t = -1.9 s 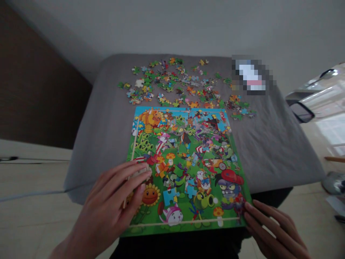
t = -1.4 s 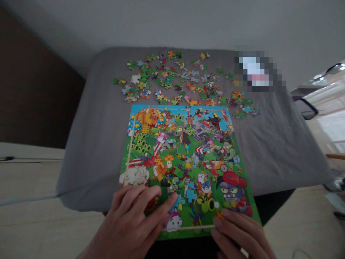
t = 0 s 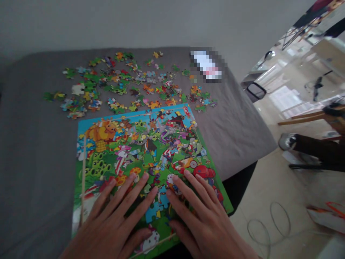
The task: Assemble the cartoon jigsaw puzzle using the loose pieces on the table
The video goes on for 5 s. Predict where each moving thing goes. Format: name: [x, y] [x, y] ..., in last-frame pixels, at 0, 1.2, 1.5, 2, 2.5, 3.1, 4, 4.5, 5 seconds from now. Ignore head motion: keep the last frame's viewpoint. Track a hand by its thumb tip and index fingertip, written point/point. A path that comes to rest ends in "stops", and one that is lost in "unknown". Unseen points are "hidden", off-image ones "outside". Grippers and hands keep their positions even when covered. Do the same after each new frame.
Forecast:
left hand: [151, 227]/[159, 192] [152, 222]/[156, 187] [139, 214]/[138, 184] [126, 208]/[128, 178] [133, 207]/[138, 179] [138, 206]/[147, 182] [139, 198]/[146, 174] [136, 198]/[145, 174] [155, 139]/[159, 125]
right hand: [177, 217]/[167, 195] [171, 223]/[158, 201] [176, 221]/[161, 201] [197, 186]/[186, 165] [184, 178]/[174, 162] [177, 171]/[166, 155] [172, 156]/[161, 142] [166, 107]/[157, 106] [173, 115]/[167, 114]

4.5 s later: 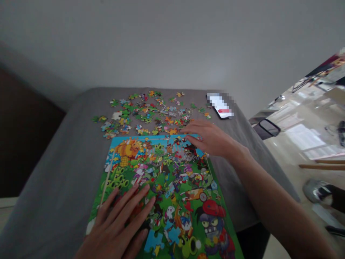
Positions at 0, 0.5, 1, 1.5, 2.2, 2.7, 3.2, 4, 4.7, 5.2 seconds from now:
left hand: [143, 229]/[157, 203] [171, 168]/[176, 153] [169, 154]/[173, 140] [140, 151]/[147, 138] [166, 187]/[173, 173] [158, 162]/[163, 151] [162, 161]/[167, 149] [162, 162]/[166, 151] [170, 162]/[174, 151] [166, 162]/[169, 149]
right hand: [185, 140]/[177, 137] [189, 146]/[183, 144] [187, 154]/[182, 150] [186, 158]/[179, 154] [177, 143]/[169, 140] [173, 143]/[167, 139] [178, 144]/[173, 143] [178, 144]/[174, 141] [183, 143]/[181, 142] [180, 144]/[175, 137]

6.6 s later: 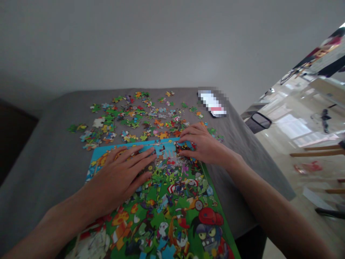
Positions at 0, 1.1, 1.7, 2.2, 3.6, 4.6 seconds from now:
sky-blue edge jigsaw piece: hidden hidden hidden [189, 145] [193, 154] [183, 164]
left hand: [152, 176]/[158, 157] [154, 173]/[160, 157] [155, 174]/[161, 157] [155, 174]/[161, 157] [155, 174]/[161, 156] [118, 146]/[129, 134]
right hand: [179, 154]/[177, 145] [186, 165]/[179, 151] [180, 151]/[179, 144] [185, 149]/[182, 144] [196, 162]/[190, 152] [181, 170]/[181, 164]

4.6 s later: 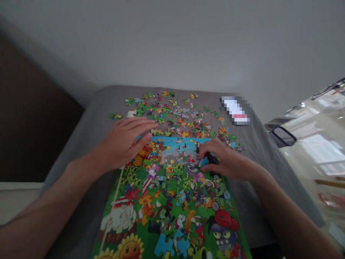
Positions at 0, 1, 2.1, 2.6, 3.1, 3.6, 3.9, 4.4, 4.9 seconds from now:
sky-blue edge jigsaw piece: [204, 163] [150, 141] [172, 143] [191, 145] hidden hidden hidden hidden hidden
left hand: [152, 135]/[159, 127] [149, 144]/[147, 122] [151, 138]/[157, 130] [161, 162]/[165, 153] [160, 157]/[164, 150] [156, 150]/[162, 142] [156, 160]/[158, 159] [160, 164]/[163, 163] [156, 158]/[161, 158]
right hand: [202, 168]/[201, 162] [149, 139]/[148, 138] [172, 141]/[169, 142] [195, 147]/[192, 149] [184, 159]/[176, 150] [190, 152]/[185, 144] [189, 156]/[185, 153] [189, 160]/[188, 159] [188, 152]/[183, 151]

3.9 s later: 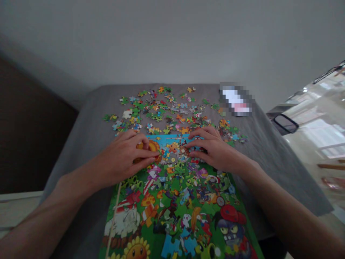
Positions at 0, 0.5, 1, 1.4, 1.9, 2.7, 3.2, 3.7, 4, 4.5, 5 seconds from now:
brown and green jigsaw piece: hidden [187, 154] [184, 150] [176, 163] [114, 246] [109, 243] stops
green and red jigsaw piece: hidden hidden hidden hidden hidden [125, 205] [127, 203] [196, 194] [222, 213] [234, 196] [231, 197]
left hand: [155, 160]/[158, 159] [159, 164]/[163, 163] [155, 158]/[160, 157] [144, 143]/[150, 139] [148, 146]/[154, 145] [147, 145]/[154, 144] [147, 144]/[152, 143] [147, 144]/[156, 135] [146, 144]/[156, 134] [149, 147]/[160, 138] [152, 149]/[155, 141]
right hand: [189, 152]/[185, 150] [190, 157]/[188, 156] [188, 149]/[183, 149] [178, 169]/[179, 166] [120, 246]/[125, 248] [118, 249]/[120, 225] [129, 213]/[128, 203] [202, 193]/[193, 198] [237, 213]/[216, 217] [236, 210]/[235, 194] [237, 216]/[235, 194]

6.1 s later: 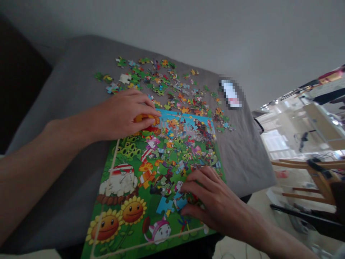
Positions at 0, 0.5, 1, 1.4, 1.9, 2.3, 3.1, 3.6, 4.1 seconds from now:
light blue jigsaw piece: [181, 202] [180, 152] [180, 113] [181, 115] [178, 116] [176, 116] [175, 118] stops
dark brown jigsaw piece: hidden hidden hidden hidden [175, 140] [175, 140] [179, 135] [163, 165] [123, 222]
left hand: [155, 119]/[157, 120] [155, 120]/[157, 122] [160, 129]/[167, 124] [169, 145]/[178, 131] [171, 149]/[180, 139] [170, 145]/[178, 135] [154, 116]/[159, 112] [153, 118]/[163, 116] [156, 122]/[165, 121]
right hand: [183, 213]/[181, 196] [186, 214]/[183, 217] [182, 110]/[185, 109] [184, 114]/[182, 113] [180, 118]/[178, 113] [177, 122]/[175, 118] [179, 138]/[177, 134] [170, 161]/[161, 165] [128, 232]/[116, 229]

